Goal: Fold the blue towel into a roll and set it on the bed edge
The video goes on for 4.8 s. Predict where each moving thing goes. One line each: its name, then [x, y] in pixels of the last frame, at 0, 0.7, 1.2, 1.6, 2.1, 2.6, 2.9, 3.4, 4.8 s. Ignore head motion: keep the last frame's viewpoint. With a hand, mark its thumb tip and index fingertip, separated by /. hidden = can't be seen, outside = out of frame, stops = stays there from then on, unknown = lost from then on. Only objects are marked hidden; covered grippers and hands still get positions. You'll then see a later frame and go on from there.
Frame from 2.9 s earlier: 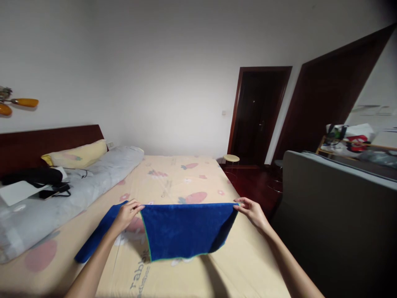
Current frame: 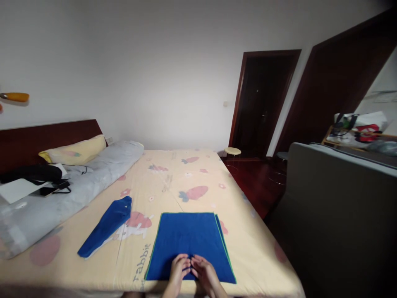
left hand: [185, 258]/[187, 258] [155, 264]/[156, 258] [172, 279]/[173, 262] [149, 285]/[156, 272] [144, 281]/[152, 274] [147, 278]/[150, 276] [150, 260]/[151, 260] [151, 254]/[155, 254] [160, 277]/[163, 261]
right hand: [198, 262]/[196, 258] [220, 267]/[218, 260] [217, 284]/[213, 268] [238, 290]/[229, 273] [237, 283]/[228, 273] [235, 276]/[232, 275] [232, 260]/[230, 263] [229, 255]/[228, 259] [223, 280]/[222, 263]

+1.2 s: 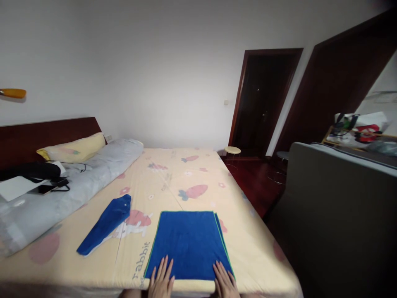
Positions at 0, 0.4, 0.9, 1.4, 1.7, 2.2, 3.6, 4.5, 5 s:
left hand: [171, 277]/[173, 260] [149, 282]/[155, 270] [143, 279]/[151, 272] [146, 276]/[149, 274] [149, 258]/[150, 258] [150, 252]/[154, 252] [159, 275]/[162, 259] [152, 274]/[162, 259] [148, 272]/[158, 263]
right hand: [216, 281]/[212, 266] [236, 287]/[228, 271] [235, 281]/[227, 271] [234, 274]/[231, 273] [231, 258]/[229, 261] [228, 253]/[227, 257] [222, 278]/[221, 262] [228, 278]/[220, 264] [232, 272]/[225, 265]

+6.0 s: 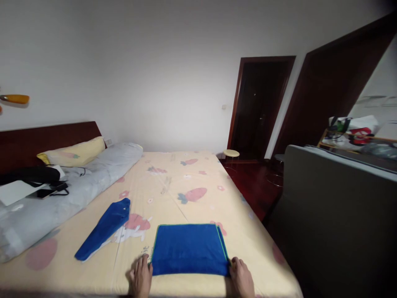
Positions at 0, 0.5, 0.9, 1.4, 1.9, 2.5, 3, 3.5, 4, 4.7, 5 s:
blue towel with green trim: [189, 250] [189, 250] [189, 250] [189, 250] [189, 250] [190, 256] stops
left hand: [146, 264]/[149, 257] [185, 282]/[189, 263] [154, 284]/[159, 267] [169, 280]/[174, 262] [146, 278]/[158, 259] [144, 283]/[151, 275] [147, 266]/[150, 259] [178, 282]/[183, 263] [149, 279]/[161, 261] [152, 264]/[152, 261] [159, 261]/[161, 251]
right hand: [232, 266]/[230, 265] [195, 280]/[190, 268] [232, 287]/[225, 272] [219, 279]/[213, 263] [233, 276]/[224, 263] [234, 278]/[230, 274] [232, 266]/[231, 267] [200, 283]/[196, 264] [229, 276]/[218, 263] [231, 268]/[227, 260] [223, 262]/[218, 252]

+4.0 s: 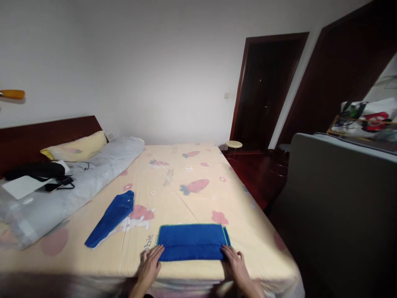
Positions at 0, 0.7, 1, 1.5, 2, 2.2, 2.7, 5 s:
blue towel with green trim: [192, 243] [192, 247] [192, 245] [193, 243] [192, 243] [192, 248] [191, 245] [207, 229]
left hand: [155, 264]/[165, 248] [157, 251]/[157, 248] [163, 249]/[165, 239] [173, 261]/[178, 246] [155, 255]/[165, 245] [154, 253]/[160, 248] [158, 246]/[162, 236] [192, 273]/[191, 250]
right hand: [231, 262]/[220, 249] [232, 254]/[229, 247] [225, 249]/[220, 240] [220, 261]/[211, 246] [231, 252]/[225, 245] [230, 250]/[227, 247] [224, 244]/[219, 233] [218, 201]/[215, 198]

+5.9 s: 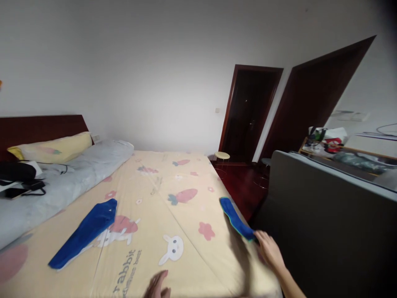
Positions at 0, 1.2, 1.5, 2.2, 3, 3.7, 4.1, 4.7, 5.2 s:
blue towel with green trim: [237, 220] [243, 236] stops
plain blue towel: [89, 231] [89, 231] [101, 233] [149, 243] [159, 254] [165, 257] [178, 258] [175, 264] [175, 250]

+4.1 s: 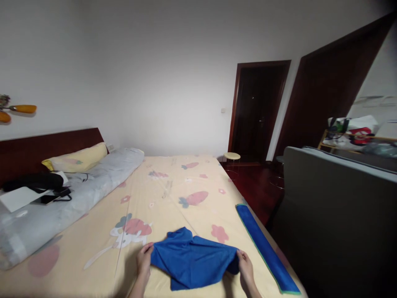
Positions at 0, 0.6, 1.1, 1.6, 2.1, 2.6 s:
plain blue towel: [192, 260] [190, 267] [189, 253] [190, 252] [190, 248] [190, 244]
left hand: [153, 245]/[154, 244] [128, 265]/[131, 264] [157, 241]/[160, 239] [148, 238]/[151, 232] [141, 231]/[143, 224] [139, 225]/[140, 220]
right hand: [237, 248]/[236, 252] [253, 263]/[255, 257] [223, 241]/[223, 245] [228, 238]/[228, 238] [243, 239]/[240, 236] [238, 220]/[238, 221]

